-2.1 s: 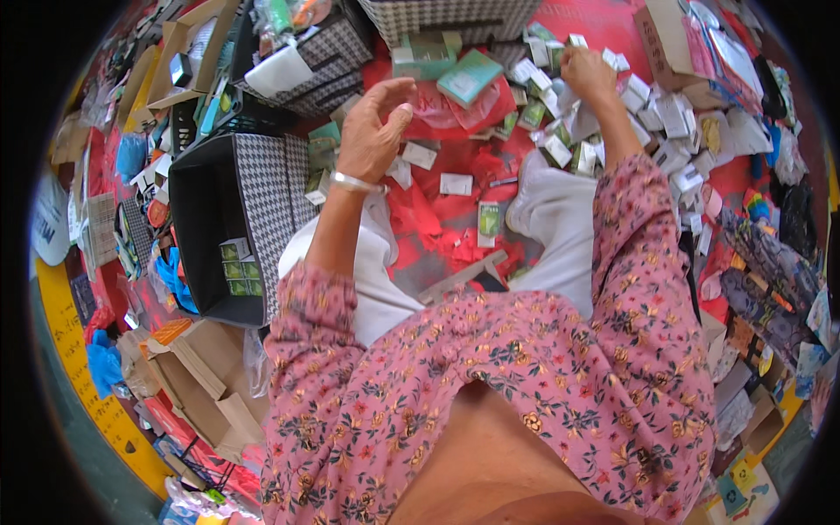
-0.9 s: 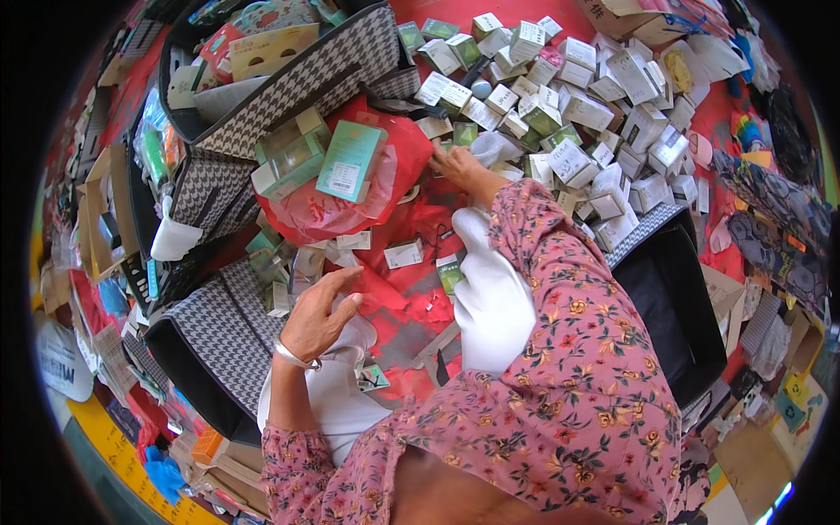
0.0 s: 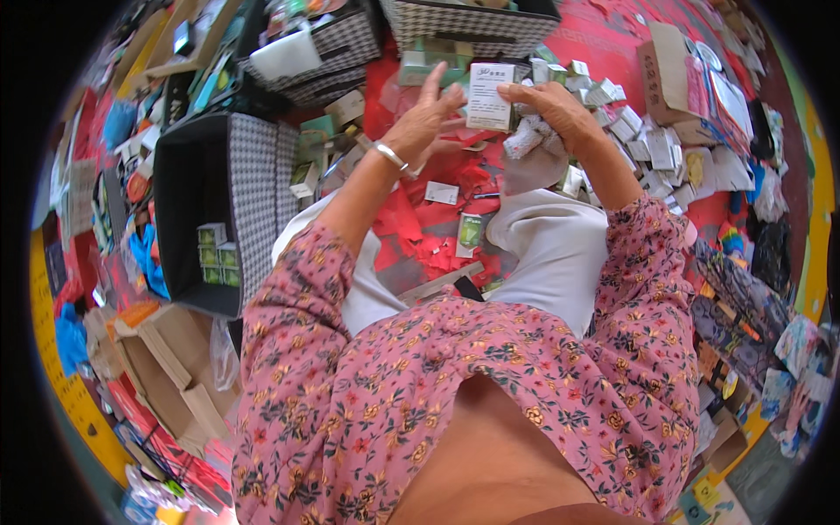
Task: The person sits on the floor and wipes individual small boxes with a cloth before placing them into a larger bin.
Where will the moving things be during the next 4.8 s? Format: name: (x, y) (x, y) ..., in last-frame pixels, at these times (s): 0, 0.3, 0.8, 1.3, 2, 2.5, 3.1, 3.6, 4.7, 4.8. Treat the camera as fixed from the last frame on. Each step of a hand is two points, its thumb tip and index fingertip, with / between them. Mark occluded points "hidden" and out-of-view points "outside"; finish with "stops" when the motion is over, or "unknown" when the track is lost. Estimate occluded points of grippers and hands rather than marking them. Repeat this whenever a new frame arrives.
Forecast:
small green and white light bulb box: (490, 96) (409, 93) (431, 129) (435, 135) (413, 111) (408, 118) (421, 135) (413, 111) (417, 123) (407, 106)
grey-white wiping cloth: (533, 151) (494, 115) (453, 71) (441, 97) (486, 76) (451, 122) (411, 110) (457, 152) (412, 106) (418, 104)
left hand: (458, 87)/(451, 75) (402, 75)/(432, 75) (419, 94)/(456, 110) (448, 148)/(452, 118) (399, 95)/(424, 78) (395, 83)/(429, 83) (438, 159)/(427, 95) (432, 138)/(399, 70) (422, 117)/(428, 112) (403, 95)/(413, 94)
right hand: (505, 90)/(509, 115) (508, 27)/(497, 55) (463, 55)/(462, 52) (439, 78)/(437, 75) (485, 54)/(493, 54) (422, 86)/(440, 68) (409, 96)/(410, 82) (427, 93)/(432, 96) (418, 95)/(424, 89) (427, 103)/(430, 100)

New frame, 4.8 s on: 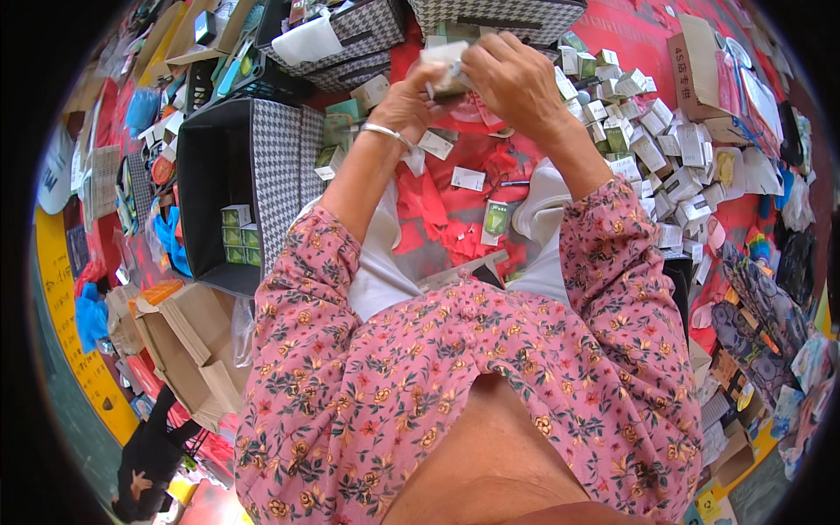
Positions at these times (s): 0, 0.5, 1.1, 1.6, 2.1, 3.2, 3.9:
grey-white wiping cloth: (458, 74) (463, 62) (457, 64) (512, 32) (473, 52) (477, 139) (466, 146)
left hand: (440, 66)/(451, 69) (447, 55)/(465, 60) (419, 62)/(442, 57) (430, 65)/(445, 60) (421, 67)/(439, 57) (452, 73)/(435, 29) (477, 102)/(435, 16)
right hand: (468, 73)/(471, 69) (464, 48)/(468, 41) (466, 36)/(469, 35) (439, 59)/(436, 52) (487, 25)/(488, 22) (489, 65)/(464, 69) (482, 76)/(458, 71)

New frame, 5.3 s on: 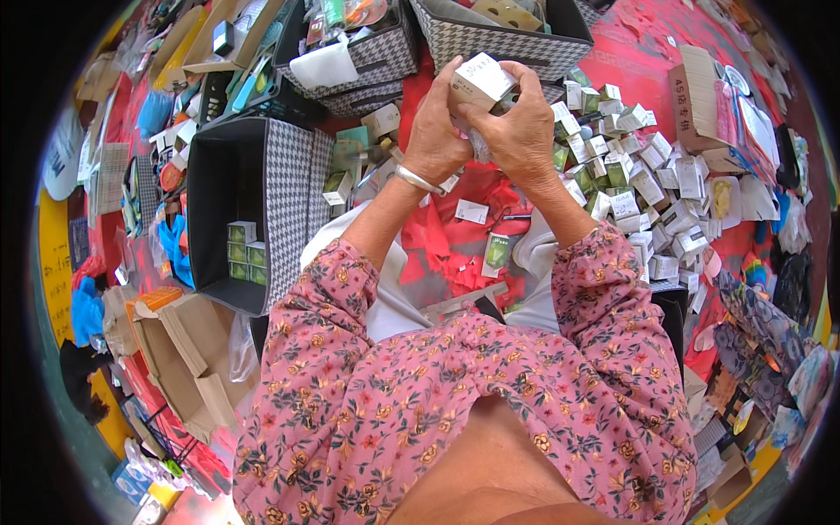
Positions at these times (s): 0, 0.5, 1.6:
small green and white light bulb box: (482, 84) (487, 108) (445, 106)
grey-white wiping cloth: (475, 138) (549, 119) (475, 166)
left hand: (483, 128)/(460, 71) (485, 139)/(472, 92) (454, 142)/(426, 72)
right hand: (460, 107)/(508, 68) (579, 49)/(569, 51) (461, 115)/(450, 100)

